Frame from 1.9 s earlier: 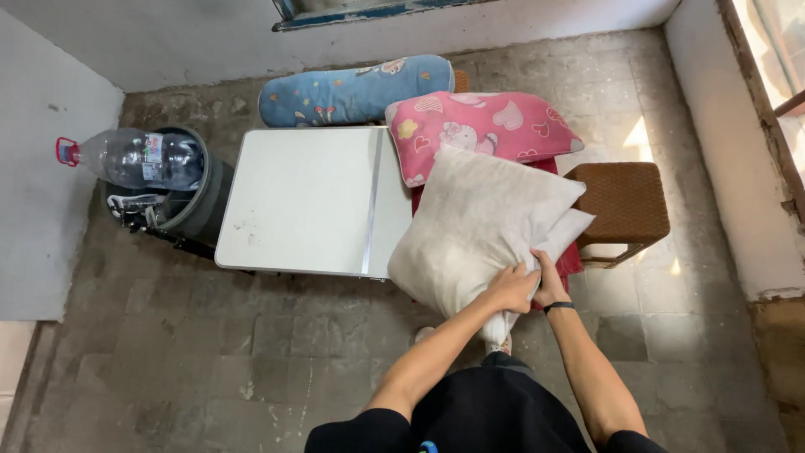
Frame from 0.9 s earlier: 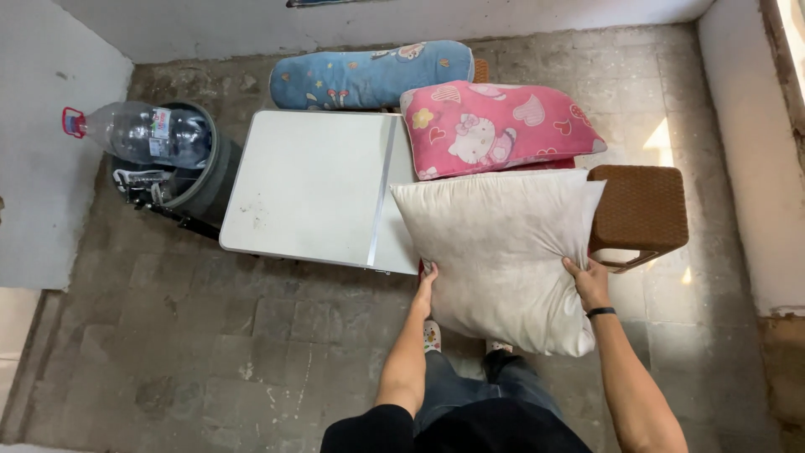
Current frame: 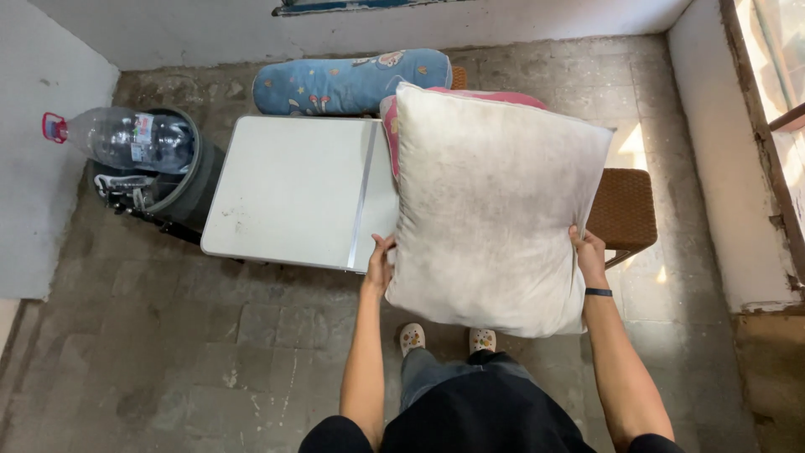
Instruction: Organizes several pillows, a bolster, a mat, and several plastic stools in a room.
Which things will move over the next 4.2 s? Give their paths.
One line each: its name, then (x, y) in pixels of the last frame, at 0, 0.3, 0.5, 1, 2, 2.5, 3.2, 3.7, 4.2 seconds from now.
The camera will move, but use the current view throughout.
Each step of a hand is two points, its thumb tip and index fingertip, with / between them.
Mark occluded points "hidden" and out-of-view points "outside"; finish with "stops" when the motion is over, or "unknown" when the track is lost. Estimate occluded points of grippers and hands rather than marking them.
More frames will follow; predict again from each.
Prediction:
off-white pillow: (493, 211) (489, 247) (501, 237) (498, 240) (427, 207) (369, 231) (210, 248) (182, 217) (180, 179)
left hand: (374, 235)/(401, 231) (405, 243)/(422, 238) (426, 254)/(428, 232) (422, 265)/(432, 258) (390, 266)/(386, 245) (293, 314)/(293, 291) (167, 329)/(166, 316) (116, 287)/(101, 267) (117, 233)/(119, 219)
right hand: (570, 225)/(565, 225) (556, 262)/(556, 263) (564, 255)/(561, 257) (570, 246)/(555, 247) (476, 200)/(492, 172) (434, 221)/(413, 227) (276, 240)/(287, 207) (269, 210)/(270, 197) (240, 193)/(248, 183)

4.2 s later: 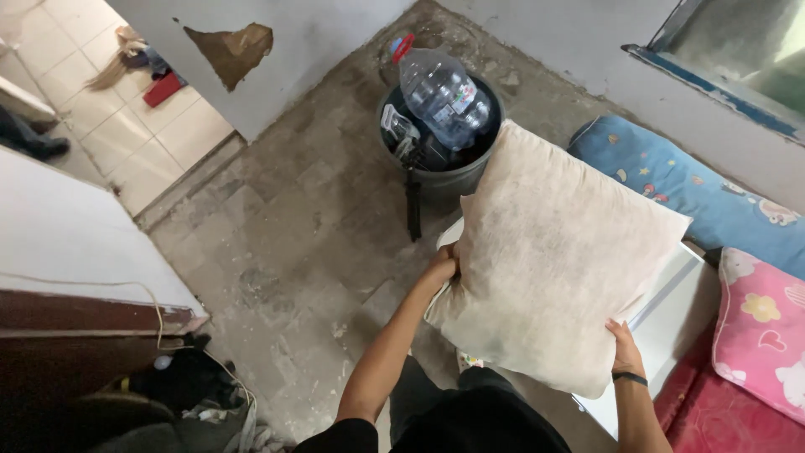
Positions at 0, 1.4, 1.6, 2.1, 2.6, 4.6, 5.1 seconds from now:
off-white pillow: (560, 258) outside outside outside (446, 6) (435, 31) (447, 39)
left hand: (470, 262)/(476, 245) (394, 1)/outside outside outside (384, 10)/(385, 6) outside/(337, 2) (326, 21)/(327, 41)
right hand: (605, 320)/(602, 300) (503, 40)/(514, 24) (498, 40)/(511, 19) (481, 37)/(492, 17) (472, 47)/(482, 26) unknown

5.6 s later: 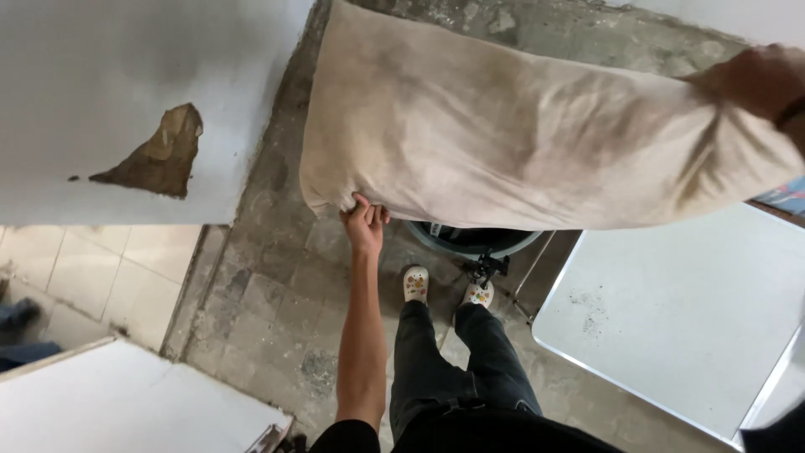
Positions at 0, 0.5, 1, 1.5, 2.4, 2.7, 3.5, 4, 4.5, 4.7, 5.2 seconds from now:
off-white pillow: (516, 138) (515, 141) (496, 137) (500, 153) (486, 151) (490, 165) (488, 158) stops
left hand: (359, 194)/(359, 209) (351, 195)/(352, 211) (371, 185)/(373, 195) (361, 177)/(333, 158) (363, 185)/(344, 186) (353, 206)/(343, 202) (404, 272)/(408, 271) (407, 293)/(416, 289) (489, 407)/(499, 400) (532, 451)/(543, 446) outside

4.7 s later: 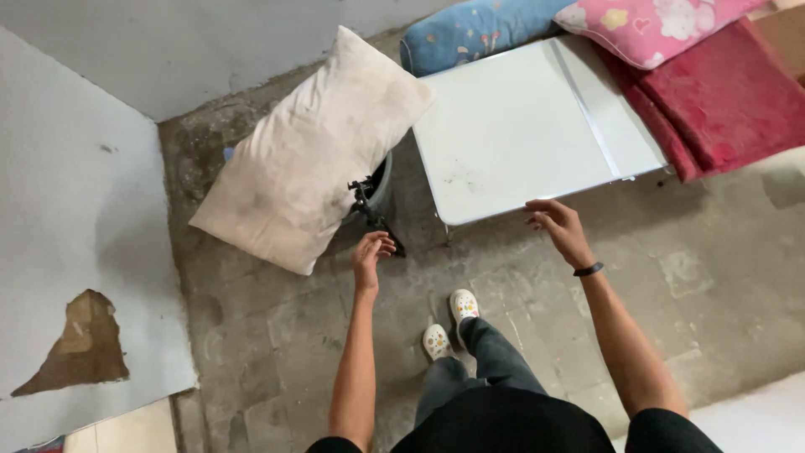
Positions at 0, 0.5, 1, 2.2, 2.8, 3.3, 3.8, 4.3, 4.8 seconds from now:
pink Hello Kitty pillow: (657, 21) (657, 21) (657, 21) (657, 21) (657, 21) (628, 53) (662, 68) (691, 108) (713, 38)
left hand: (378, 240)/(386, 235) (500, 219)/(508, 219) (698, 189)/(702, 189) outside outside (614, 41)/(593, 50) (658, 57)/(626, 58) (687, 101)/(665, 109) (731, 35)/(711, 35)
right hand: (534, 212)/(526, 201) (704, 261)/(697, 247) outside outside outside outside outside outside outside

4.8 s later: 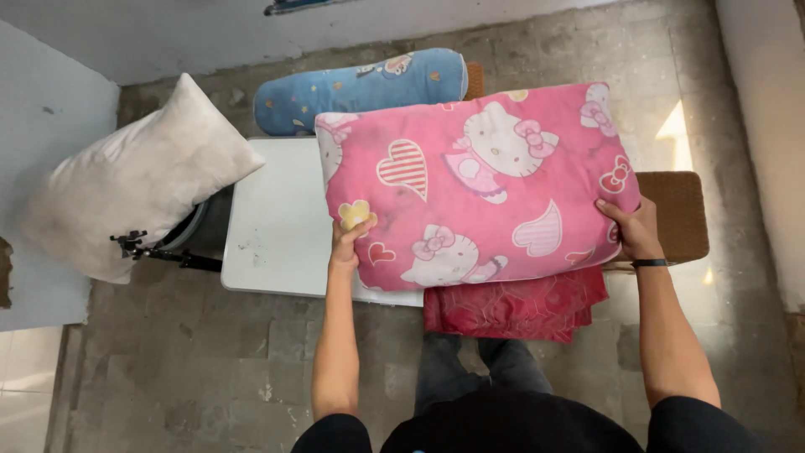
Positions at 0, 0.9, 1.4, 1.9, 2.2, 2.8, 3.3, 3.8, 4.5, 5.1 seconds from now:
pink Hello Kitty pillow: (475, 186) (353, 121) (343, 150) (329, 127) (390, 159) (479, 138) (451, 175) (442, 155) (341, 127) (318, 171)
left hand: (368, 221)/(367, 210) (305, 144)/(301, 106) (289, 135)/(291, 109) (165, 131)/(144, 85) (240, 156)/(238, 138) (345, 144)/(347, 129) (434, 135)/(445, 91) (441, 145)/(452, 90) (303, 65)/outside (242, 108)/(255, 19)
right hand: (598, 201)/(605, 197) (461, 213)/(474, 188) (458, 227)/(475, 206) (495, 196)/(472, 187) (537, 150)/(528, 154) (531, 77)/(525, 104) (443, 116)/(440, 133) (465, 129)/(447, 125) (536, 189)/(555, 165) (490, 262)/(497, 258)

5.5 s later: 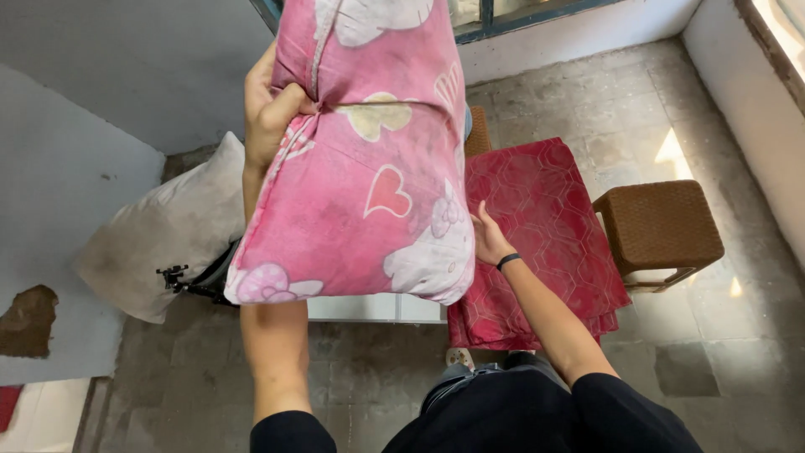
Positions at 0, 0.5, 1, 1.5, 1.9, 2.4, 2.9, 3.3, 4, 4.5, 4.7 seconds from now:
pink Hello Kitty pillow: (365, 151) (427, 195) (393, 240) (282, 265) (187, 265) (78, 235) (22, 222) (31, 202) (124, 201) (165, 218) (158, 217)
left hand: (302, 96)/(310, 26) (315, 239)/(310, 214) (299, 308)/(290, 286) (206, 351)/(190, 340) (98, 350)/(85, 338) outside outside outside (70, 195)/(76, 190) (114, 214)/(117, 212) (104, 213)/(107, 211)
right hand: (481, 202)/(455, 214) (546, 159)/(548, 135) (462, 179)/(460, 159) (332, 188)/(326, 170) (237, 187)/(233, 170) (128, 168)/(125, 153) (71, 160)/(70, 144) (85, 163)/(86, 149) (169, 194)/(179, 185) (206, 208)/(226, 206) (205, 206)/(225, 199)

